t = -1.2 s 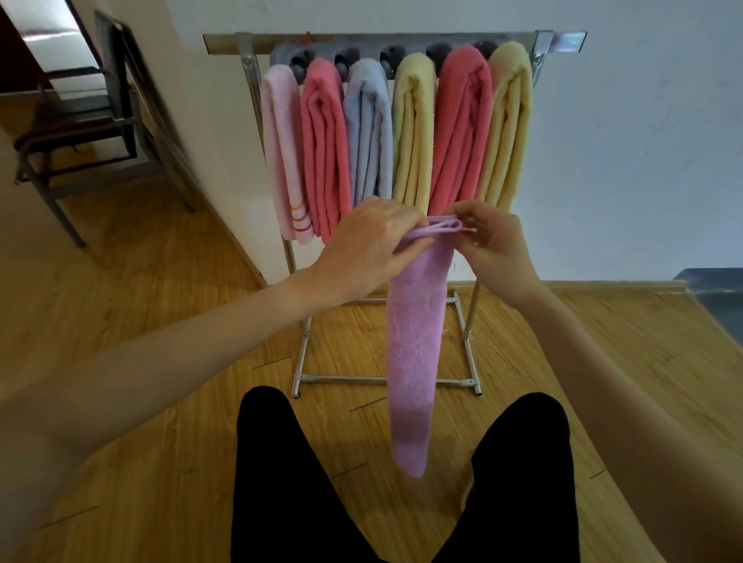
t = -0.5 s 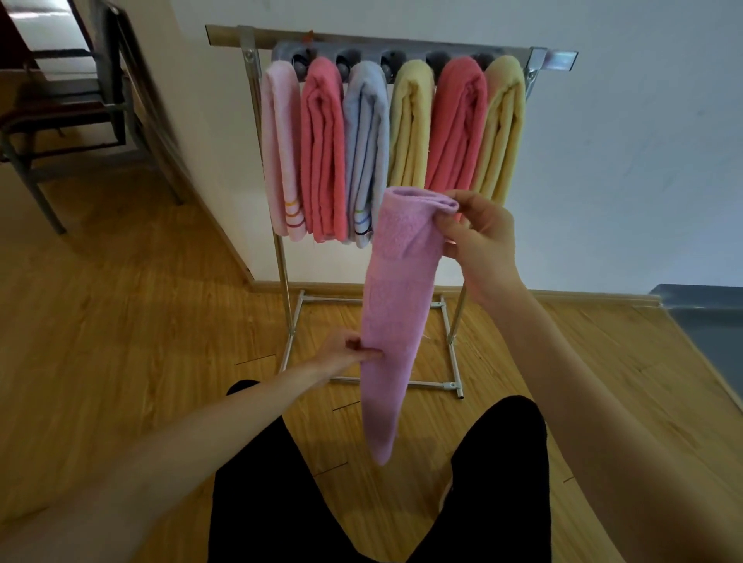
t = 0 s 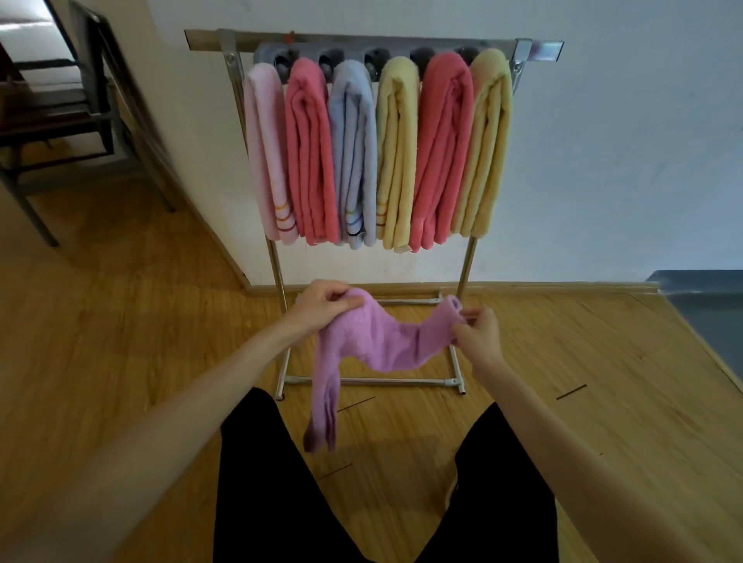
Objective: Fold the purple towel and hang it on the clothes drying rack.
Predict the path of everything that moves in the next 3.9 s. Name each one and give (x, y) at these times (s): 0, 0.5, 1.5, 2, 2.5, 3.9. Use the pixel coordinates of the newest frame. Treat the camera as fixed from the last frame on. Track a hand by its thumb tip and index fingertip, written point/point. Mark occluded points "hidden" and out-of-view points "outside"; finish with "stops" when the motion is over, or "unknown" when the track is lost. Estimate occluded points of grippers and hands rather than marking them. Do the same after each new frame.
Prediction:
purple towel: (366, 331) (334, 342) (285, 195) (227, 43) (255, 44) (264, 78)
left hand: (366, 299)/(361, 307) (368, 306)/(368, 313) (238, 208)/(259, 191) (175, 43)/(199, 30) (222, 53)/(233, 40) (286, 193)/(263, 178)
right hand: (454, 335)/(459, 316) (388, 334)/(358, 315) (320, 191)/(302, 194) (267, 57)/(258, 48) (273, 107)/(270, 88) (300, 190)/(286, 161)

